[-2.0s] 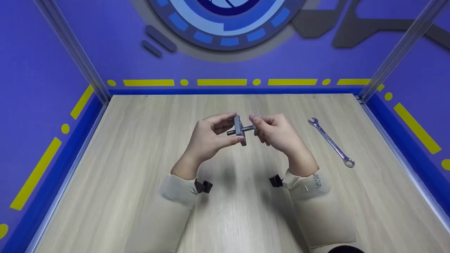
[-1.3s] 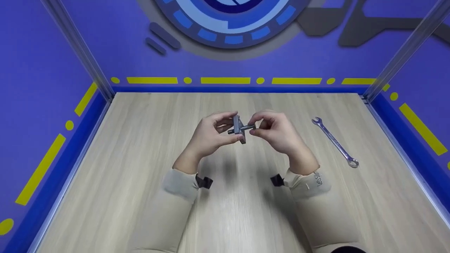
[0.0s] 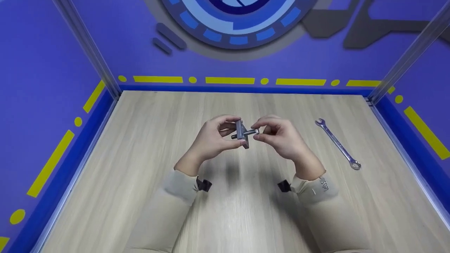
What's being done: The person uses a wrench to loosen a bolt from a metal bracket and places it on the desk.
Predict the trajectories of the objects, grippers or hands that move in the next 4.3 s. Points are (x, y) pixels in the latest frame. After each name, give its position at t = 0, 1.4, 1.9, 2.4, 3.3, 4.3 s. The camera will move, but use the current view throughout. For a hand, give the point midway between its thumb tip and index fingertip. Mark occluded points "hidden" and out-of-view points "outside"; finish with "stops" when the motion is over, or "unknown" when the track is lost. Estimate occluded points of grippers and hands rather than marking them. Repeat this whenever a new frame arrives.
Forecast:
right hand: (255, 135) (258, 131) (262, 132) (256, 131) (261, 130) (261, 128)

